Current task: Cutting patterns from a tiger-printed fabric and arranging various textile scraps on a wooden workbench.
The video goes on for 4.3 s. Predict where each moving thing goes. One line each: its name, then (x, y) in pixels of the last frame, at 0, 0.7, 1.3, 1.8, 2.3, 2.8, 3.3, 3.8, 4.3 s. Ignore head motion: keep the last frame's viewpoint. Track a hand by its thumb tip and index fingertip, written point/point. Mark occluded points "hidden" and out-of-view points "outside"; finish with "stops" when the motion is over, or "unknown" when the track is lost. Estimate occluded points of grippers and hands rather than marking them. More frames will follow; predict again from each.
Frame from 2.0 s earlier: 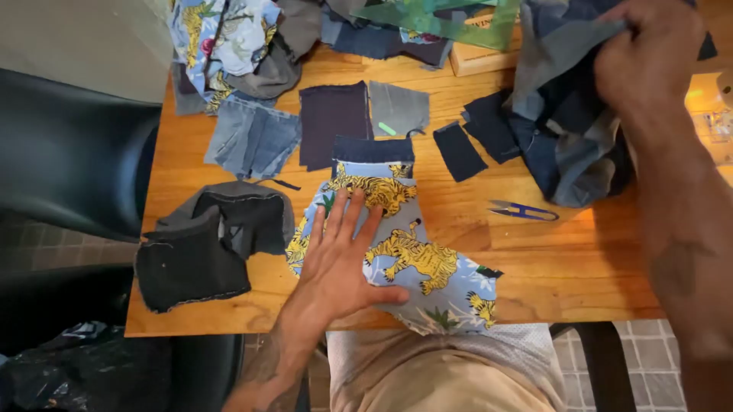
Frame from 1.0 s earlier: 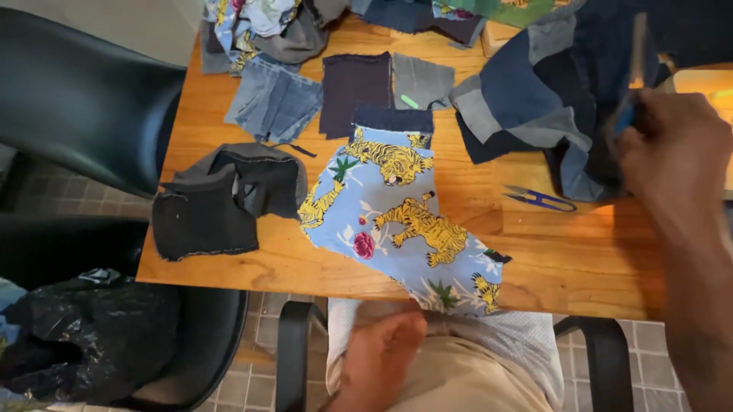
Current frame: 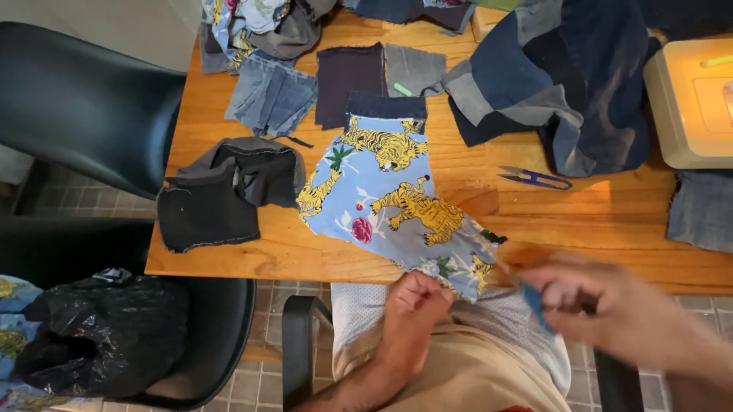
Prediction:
blue-handled scissors: (521, 286) (471, 236) (498, 219) (401, 167) (421, 227) (415, 205) (440, 148) (433, 145) (433, 146)
irregular tiger-print fabric scrap: (401, 208) (395, 203) (395, 209) (395, 210) (370, 237) (364, 227) (381, 217) (387, 216) (389, 215)
left hand: (450, 295)/(440, 298) (328, 206)/(299, 193) (312, 180)/(303, 166) (339, 190)/(338, 195) (341, 238)/(334, 218) (343, 185)/(348, 194) (338, 165)/(338, 168) (340, 166)/(339, 167) (344, 169)/(341, 166)
right hand: (544, 322)/(517, 278) (498, 272)/(481, 243) (511, 241)/(490, 218) (409, 176)/(412, 153) (401, 242)/(393, 235) (392, 232)/(394, 230) (427, 168)/(427, 174) (425, 158)/(434, 170) (426, 161)/(439, 170)

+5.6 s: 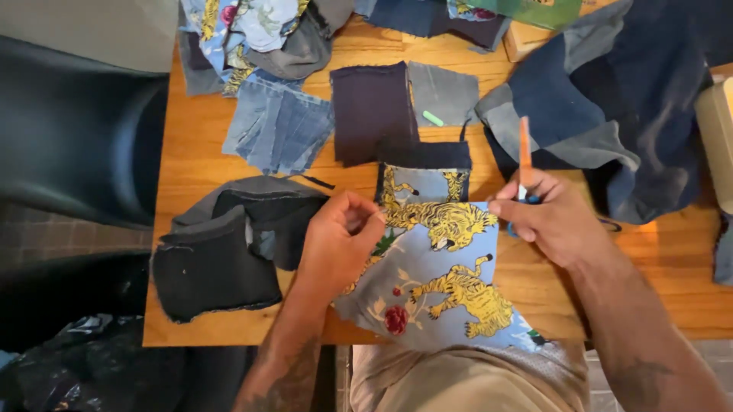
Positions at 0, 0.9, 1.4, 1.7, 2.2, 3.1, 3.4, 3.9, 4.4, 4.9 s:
blue-handled scissors: (525, 177) (496, 210) (458, 205) (480, 201) (501, 204) (593, 201) (598, 199) (605, 197) (612, 202) (584, 210)
irregular tiger-print fabric scrap: (441, 275) (434, 288) (439, 291) (438, 294) (443, 295) (478, 277) (481, 278) (475, 277) (479, 279) (475, 268)
left hand: (381, 216)/(374, 221) (399, 219)/(405, 207) (409, 223)/(409, 210) (426, 230)/(428, 207) (443, 227)/(443, 219) (535, 187)/(531, 180) (549, 187)/(550, 182) (518, 188)/(520, 187) (547, 250)/(524, 194) (521, 207)/(517, 176)
right hand: (492, 206)/(505, 200) (468, 244)/(464, 213) (432, 239)/(434, 233) (447, 233)/(447, 223) (468, 241)/(472, 222) (541, 235)/(538, 205) (547, 234)/(545, 209) (540, 220)/(546, 198) (544, 213)/(547, 213) (535, 242)/(545, 232)

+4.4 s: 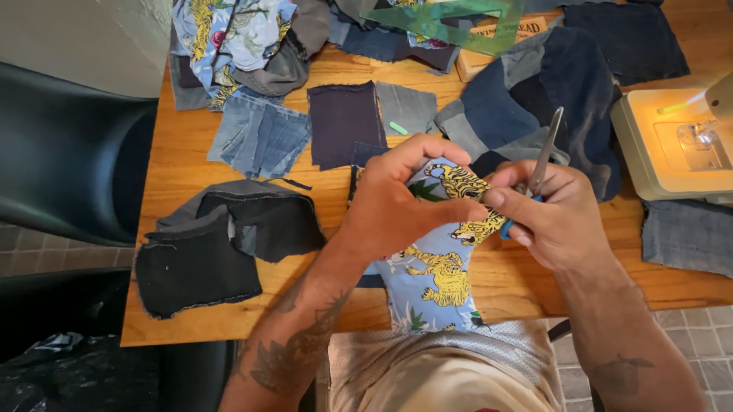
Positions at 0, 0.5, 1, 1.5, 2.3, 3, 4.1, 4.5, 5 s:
blue-handled scissors: (538, 177) (522, 191) (562, 184) (572, 160) (540, 98) outside outside outside outside
irregular tiger-print fabric scrap: (438, 246) (435, 240) (442, 228) (450, 223) (457, 189) (471, 65) outside outside outside
left hand: (485, 210)/(465, 167) (463, 177)/(459, 154) (418, 148)/(431, 138) (402, 146)/(410, 143) (421, 125)/(420, 126) outside outside outside (561, 3)/(536, 5)
right hand: (488, 191)/(491, 192) (486, 221)/(493, 212) (521, 215)/(519, 198) (535, 165)/(538, 169) (522, 115)/(520, 114) outside unknown

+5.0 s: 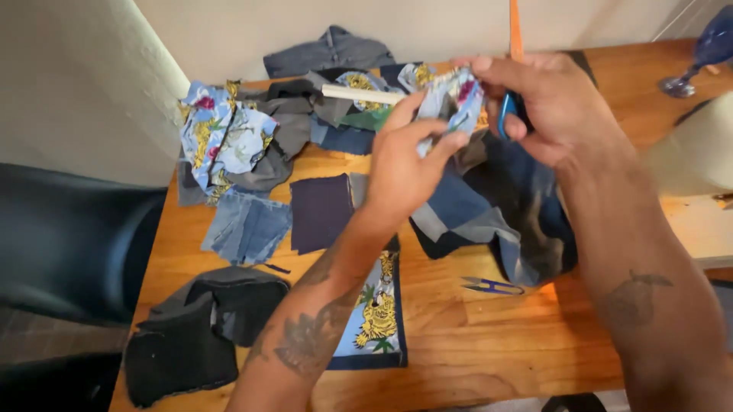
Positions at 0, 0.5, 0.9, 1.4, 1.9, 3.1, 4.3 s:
blue-handled scissors: (514, 74) (570, 149) (515, 127) (646, 125) (633, 228) (470, 261) (471, 267)
long tiger-print fabric strip: (452, 103) (457, 192) (408, 280) (455, 212) (440, 255) (381, 307) (373, 318)
left hand: (463, 132)/(452, 128) (386, 126)/(383, 127) (464, 213)/(455, 168) (360, 227)/(347, 220) (297, 261)/(294, 254) (299, 268)/(294, 264) (288, 279)/(284, 278)
right hand: (475, 60)/(456, 65) (532, 165)/(529, 169) (458, 171)/(480, 168) (579, 143)/(583, 149) (584, 211)/(601, 208) (465, 272)/(471, 278) (464, 281)/(474, 294)

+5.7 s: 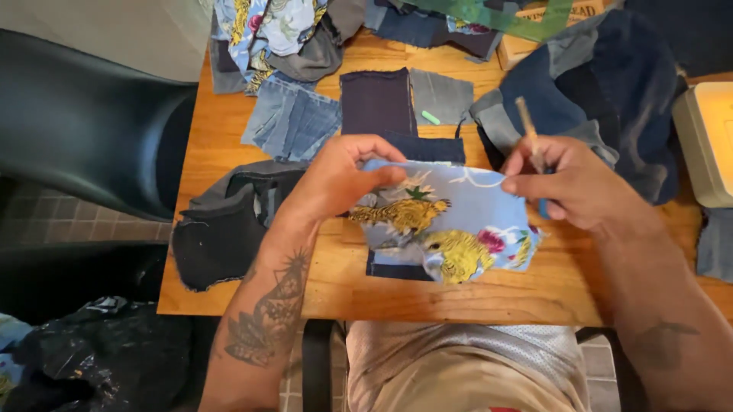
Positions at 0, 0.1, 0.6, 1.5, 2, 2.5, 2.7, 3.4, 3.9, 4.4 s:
blue-handled scissors: (535, 154) (556, 154) (662, 107) (634, 133) (670, 126) (720, 111) outside (710, 200) (723, 132) (646, 150)
long tiger-print fabric strip: (447, 217) (455, 215) (514, 183) (458, 155) (447, 153) (443, 151) (465, 164) (487, 166) (490, 188) (474, 181)
left hand: (405, 170)/(403, 168) (415, 162)/(418, 161) (430, 144)/(429, 138) (324, 72)/(321, 45) (272, 66)/(262, 38) (261, 85)/(250, 54) (286, 113)/(274, 80) (316, 157)/(311, 162) (352, 165)/(348, 163) (345, 160)/(346, 157)
right hand: (500, 186)/(510, 180) (514, 184)/(500, 166) (595, 149)/(598, 145) (601, 183)/(579, 157) (620, 172)/(629, 172) (652, 164)/(656, 156) (674, 132)/(690, 128) (675, 156)/(680, 165) (644, 147)/(668, 144) (608, 144)/(616, 144)

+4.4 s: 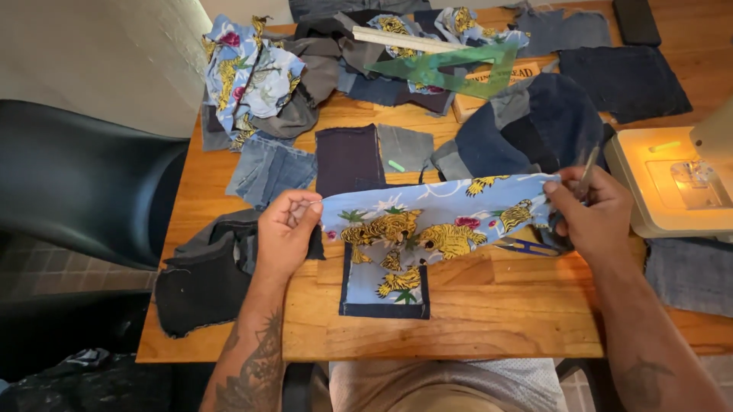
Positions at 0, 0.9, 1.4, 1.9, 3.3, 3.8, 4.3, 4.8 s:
blue-handled scissors: (582, 185) (598, 188) (557, 132) (502, 57) hidden outside (508, 3) outside
long tiger-print fabric strip: (435, 217) (454, 225) (518, 165) (501, 178) stops
large tiger-print shirt remnant: (250, 78) (250, 78) (256, 72) (235, 50) hidden (264, 31) (212, 97) (265, 155)
left hand: (318, 203)/(319, 201) (328, 199)/(333, 196) (238, 69)/(223, 87) outside/(234, 7) unknown
right hand: (550, 181)/(557, 181) (560, 182)/(569, 181) (617, 92)/(612, 114) (461, 77)/(437, 66) unknown

